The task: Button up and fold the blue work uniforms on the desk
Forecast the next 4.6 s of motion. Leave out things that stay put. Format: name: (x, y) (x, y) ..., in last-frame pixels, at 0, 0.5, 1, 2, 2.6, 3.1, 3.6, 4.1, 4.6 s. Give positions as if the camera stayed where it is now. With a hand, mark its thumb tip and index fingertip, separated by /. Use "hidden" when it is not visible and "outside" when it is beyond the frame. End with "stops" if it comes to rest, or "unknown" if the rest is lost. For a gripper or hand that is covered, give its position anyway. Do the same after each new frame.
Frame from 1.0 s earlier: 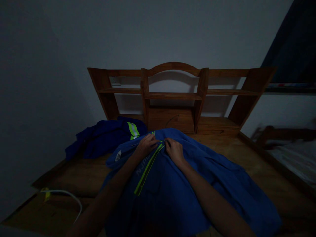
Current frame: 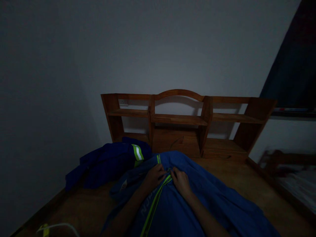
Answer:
light blue work jacket: (183, 197) (184, 206) (184, 210) (186, 215) (182, 200) (183, 208) (182, 202) (181, 201) (182, 204)
left hand: (166, 176)/(169, 174) (166, 175)/(170, 170) (166, 176)/(169, 173) (165, 169)/(164, 173) (166, 172)/(165, 173) (159, 165)/(158, 164) (183, 178)/(184, 174) (179, 173)/(181, 172) (179, 175)/(182, 173)
right hand: (173, 171)/(172, 173) (172, 170)/(172, 175) (172, 172)/(173, 176) (172, 173)/(172, 177) (172, 174)/(171, 176) (180, 183)/(177, 174) (185, 176)/(183, 177) stops

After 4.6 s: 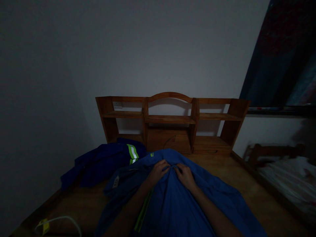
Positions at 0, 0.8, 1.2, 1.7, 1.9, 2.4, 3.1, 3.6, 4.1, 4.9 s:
light blue work jacket: (173, 194) (173, 195) (172, 195) (173, 197) (173, 196) (172, 197) (173, 199) (180, 195) (177, 190) (179, 192)
left hand: (170, 169)/(172, 167) (169, 168)/(172, 166) (172, 169)/(173, 169) (171, 170)/(174, 168) (170, 169)/(173, 169) (164, 161)/(167, 160) (172, 172)/(181, 167) (171, 171)/(178, 166) (173, 170)/(175, 169) (176, 175)/(180, 173)
right hand: (176, 167)/(174, 169) (176, 167)/(174, 168) (176, 167)/(174, 168) (176, 168)/(174, 168) (176, 167)/(174, 169) (179, 169)/(176, 165) (219, 183)/(223, 179) (230, 163)/(226, 151) (180, 172)/(176, 168) (183, 172)/(180, 171)

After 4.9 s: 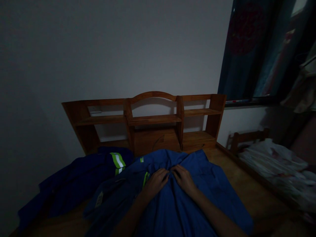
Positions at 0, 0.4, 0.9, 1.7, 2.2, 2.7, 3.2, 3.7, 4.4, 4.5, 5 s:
light blue work jacket: (172, 194) (171, 196) (171, 196) (168, 197) (169, 199) (169, 200) (169, 201) (169, 202) (168, 202) (168, 201) (165, 201)
left hand: (167, 177)/(171, 174) (167, 177)/(171, 173) (164, 172)/(168, 171) (165, 171)/(167, 165) (169, 176)/(172, 175) (169, 176)/(171, 172) (170, 177)/(172, 176) (172, 181)/(175, 180) (166, 171)/(169, 170) (165, 170)/(167, 168) (157, 166)/(158, 160)
right hand: (174, 172)/(171, 172) (173, 173)/(172, 172) (171, 174)/(171, 173) (180, 178)/(174, 174) (181, 173)/(178, 172) (179, 175)/(177, 175) (179, 175)/(177, 175) (178, 177)/(176, 176) (182, 171)/(183, 169) (183, 170)/(184, 168) (173, 182)/(171, 179)

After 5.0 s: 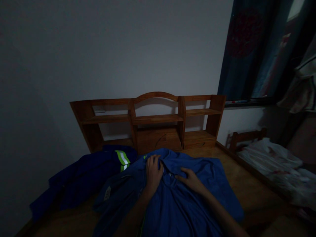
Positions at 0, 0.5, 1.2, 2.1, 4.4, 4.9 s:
light blue work jacket: (170, 194) (173, 194) (172, 196) (173, 197) (175, 192) (104, 167)
left hand: (161, 162)/(162, 156) (174, 173)/(180, 167) (175, 175)/(178, 170) (176, 178)/(177, 173) (172, 164)/(164, 137) unknown
right hand: (178, 177)/(175, 174) (182, 172)/(179, 169) (182, 172)/(182, 174) (182, 173)/(180, 172) unknown

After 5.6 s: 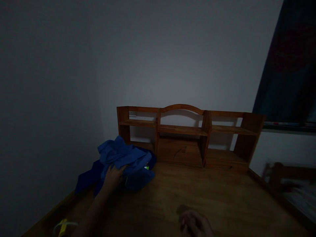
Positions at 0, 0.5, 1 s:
light blue work jacket: (124, 165) (119, 175) (109, 181)
left hand: (122, 175)/(128, 167) (134, 199)/(135, 190) (134, 171)/(125, 161)

